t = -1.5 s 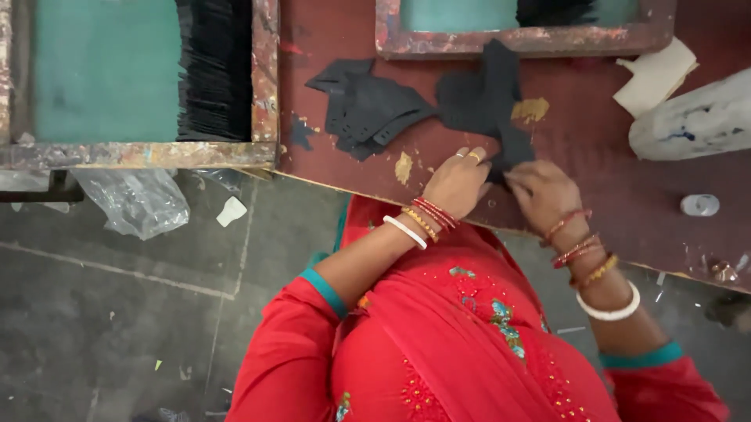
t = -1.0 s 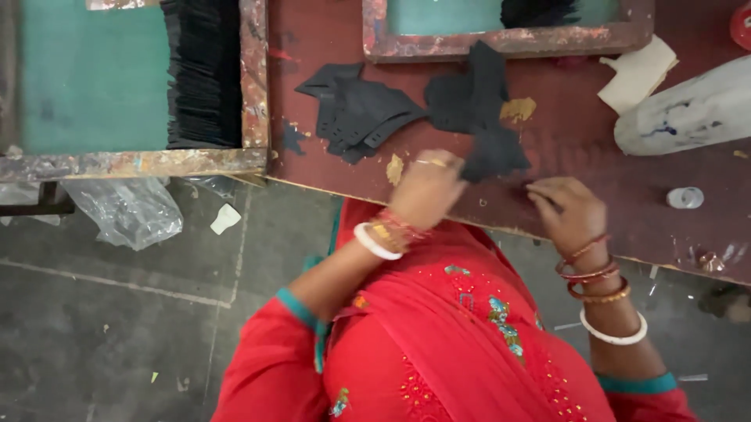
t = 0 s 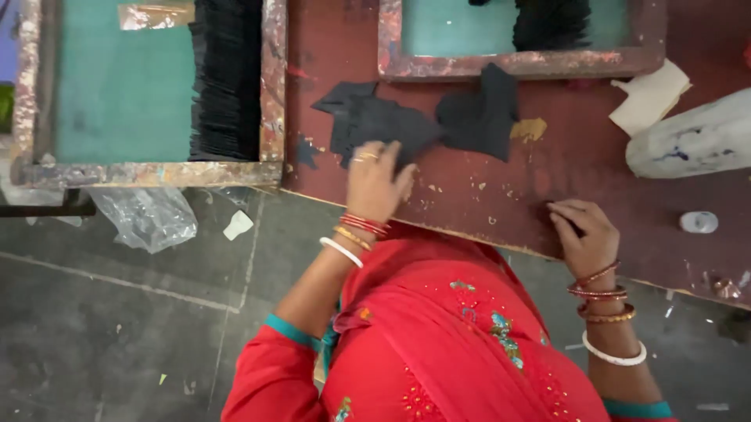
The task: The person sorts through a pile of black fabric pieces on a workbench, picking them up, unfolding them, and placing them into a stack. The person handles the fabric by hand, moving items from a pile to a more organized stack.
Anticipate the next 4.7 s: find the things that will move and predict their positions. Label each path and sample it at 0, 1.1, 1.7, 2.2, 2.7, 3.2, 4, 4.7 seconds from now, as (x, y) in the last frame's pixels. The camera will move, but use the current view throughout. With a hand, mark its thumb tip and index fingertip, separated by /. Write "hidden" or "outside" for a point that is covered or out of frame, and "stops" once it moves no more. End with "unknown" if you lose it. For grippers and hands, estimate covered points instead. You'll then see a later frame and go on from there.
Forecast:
small dark red pad: (552, 207) (539, 198) (501, 204) (531, 194) (536, 194) (541, 193) (537, 203) (541, 197)
left hand: (420, 168)/(405, 145) (487, 203)/(491, 159) (482, 196)/(485, 174) (464, 182)/(448, 148) (483, 200)/(480, 181) (443, 173)/(419, 135) (455, 173)/(451, 163) (480, 173)/(479, 154)
right hand: (550, 215)/(549, 204) (544, 203)/(546, 190) (512, 214)/(502, 202) (536, 198)/(535, 187) (506, 195)/(500, 186) (544, 202)/(543, 191) (538, 212)/(535, 201) (509, 164)/(504, 154)

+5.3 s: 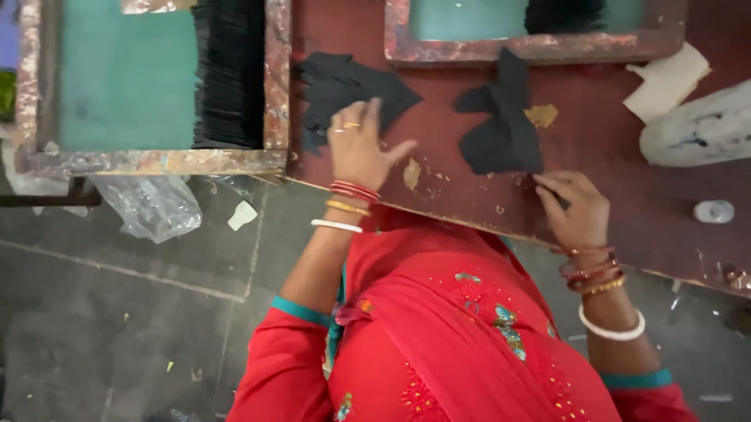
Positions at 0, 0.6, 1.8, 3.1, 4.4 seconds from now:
white plastic bottle: (699, 127) (699, 127) (699, 127) (711, 89) (719, 133)
small dark red pad: (536, 182) hidden (522, 181) (682, 196) (512, 174)
black fabric piece: (507, 145) (491, 139) hidden hidden hidden
left hand: (418, 146)/(395, 113) (477, 170)/(472, 153) (480, 163)/(477, 148) (697, 152)/outside (470, 185)/(473, 158)
right hand: (540, 187)/(539, 175) (506, 165)/(499, 154) (531, 186)/(528, 176) (720, 200)/(726, 186) (518, 178)/(514, 168)

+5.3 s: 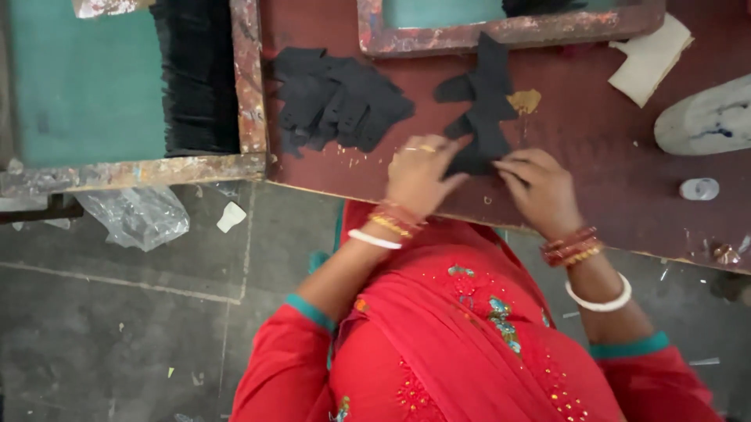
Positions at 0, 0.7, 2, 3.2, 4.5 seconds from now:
small dark red pad: (498, 168) (520, 168) hidden (512, 172) hidden
black fabric piece: (483, 152) (378, 93) hidden hidden hidden
black fabric piece: (486, 115) (486, 115) (474, 130) hidden hidden
black fabric piece: (483, 84) (483, 84) (483, 84) (503, 143) hidden
black fabric piece: (492, 56) (492, 56) (492, 56) (492, 56) (503, 130)
left hand: (455, 173)/(444, 145) (434, 152)/(414, 121) (470, 164)/(462, 133) (476, 168)/(479, 151) (481, 166)/(479, 143)
right hand: (505, 174)/(501, 162) (523, 173)/(520, 163) (490, 156)/(485, 148) (523, 180)/(518, 171) (500, 161)/(495, 152)

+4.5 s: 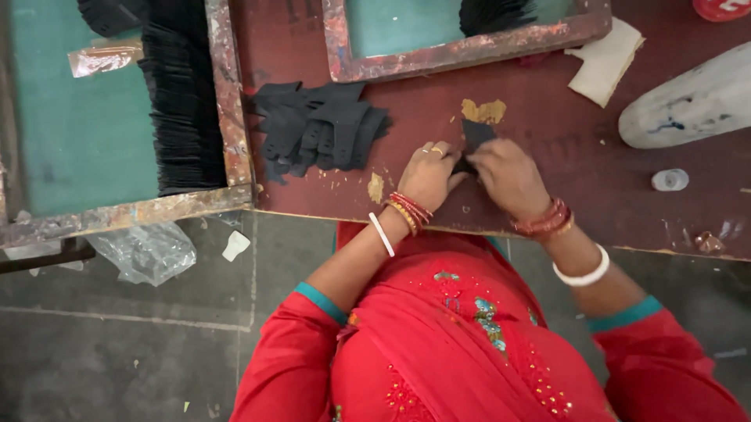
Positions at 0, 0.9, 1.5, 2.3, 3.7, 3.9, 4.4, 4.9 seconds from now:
small dark red pad: hidden hidden (566, 165) (564, 156) hidden (472, 174) hidden hidden
small stack of black fabric pieces: hidden hidden hidden outside (452, 139) (458, 139) (448, 136) (451, 134)
left hand: (463, 177)/(458, 155) (462, 164)/(453, 150) (376, 100)/(358, 82) outside (440, 169)/(436, 150) (441, 170)/(436, 149) (440, 166)/(429, 148) (445, 166)/(435, 149)
right hand: (478, 170)/(473, 162) (480, 154)/(475, 146) (566, 168)/(566, 162) (566, 158)/(567, 150) (468, 153)/(458, 143) (484, 178)/(472, 169) (477, 153)/(467, 143) (477, 167)/(467, 159)

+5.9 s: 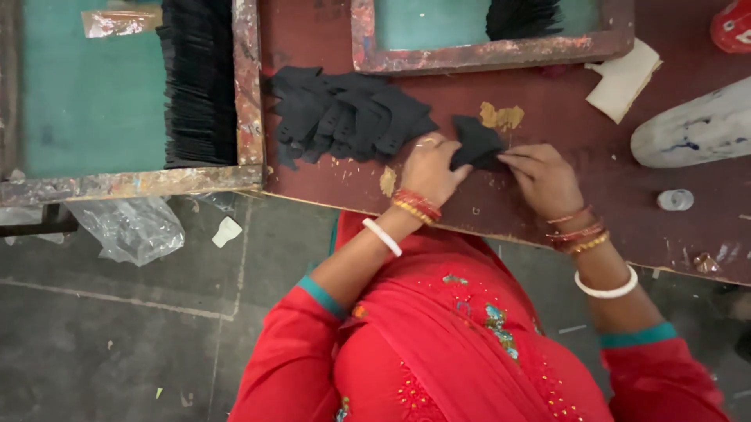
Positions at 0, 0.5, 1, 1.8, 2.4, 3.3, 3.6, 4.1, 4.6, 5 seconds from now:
small dark red pad: (501, 159) (504, 161) (507, 163) (511, 168) hidden hidden hidden hidden hidden (567, 192)
bunch of black fabric pieces: hidden hidden hidden hidden hidden outside outside outside (483, 43) (486, 128)
left hand: (465, 165)/(452, 148) (467, 170)/(458, 158) (437, 156)/(423, 133) (422, 151)/(408, 129) (461, 170)/(450, 152) outside outside outside (467, 57)/(464, 45) (478, 167)/(465, 118)
right hand: (515, 166)/(504, 155) (489, 152)/(477, 141) (517, 170)/(505, 159) (518, 176)/(508, 166) (486, 171)/(472, 161) (562, 190)/(563, 179) (559, 209)/(555, 202) (560, 211)/(556, 205) (566, 189)/(566, 179) (570, 199)/(570, 189)

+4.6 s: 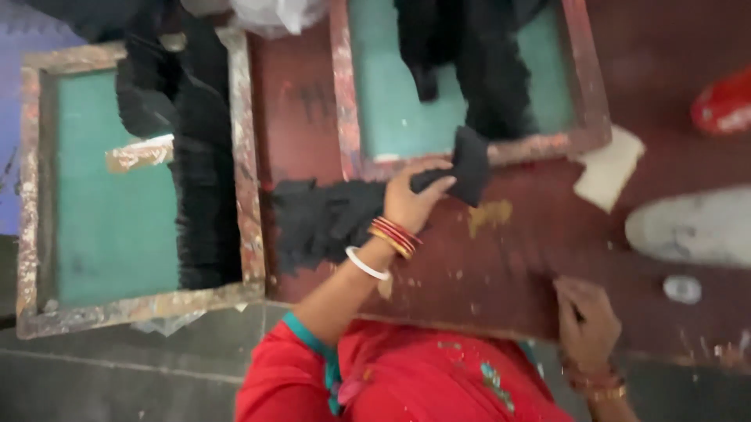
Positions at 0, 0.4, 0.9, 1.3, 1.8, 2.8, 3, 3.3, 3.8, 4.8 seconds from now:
small dark red pad: hidden (564, 301) hidden hidden hidden hidden hidden (509, 292) (498, 290) hidden
bunch of black fabric pieces: (462, 168) (474, 247) (470, 244) (466, 241) (467, 238) (462, 231) (464, 228) (459, 234) (465, 232) (465, 232)
left hand: (449, 177)/(446, 164) (471, 279)/(453, 234) (461, 296)/(459, 277) (461, 295)/(459, 281) (459, 290)/(456, 276) (460, 292)/(458, 275) (460, 289)/(458, 271) (451, 289)/(450, 273) (460, 282)/(450, 261) (464, 283)/(459, 262)
right hand: (564, 292)/(562, 282) (568, 307)/(566, 299) (503, 304)/(495, 295) (494, 300)/(479, 290) (492, 305)/(478, 292) (479, 282)/(469, 269) (489, 297)/(475, 285) (521, 301)/(508, 286) (506, 297)/(503, 283) (500, 290)/(492, 281)

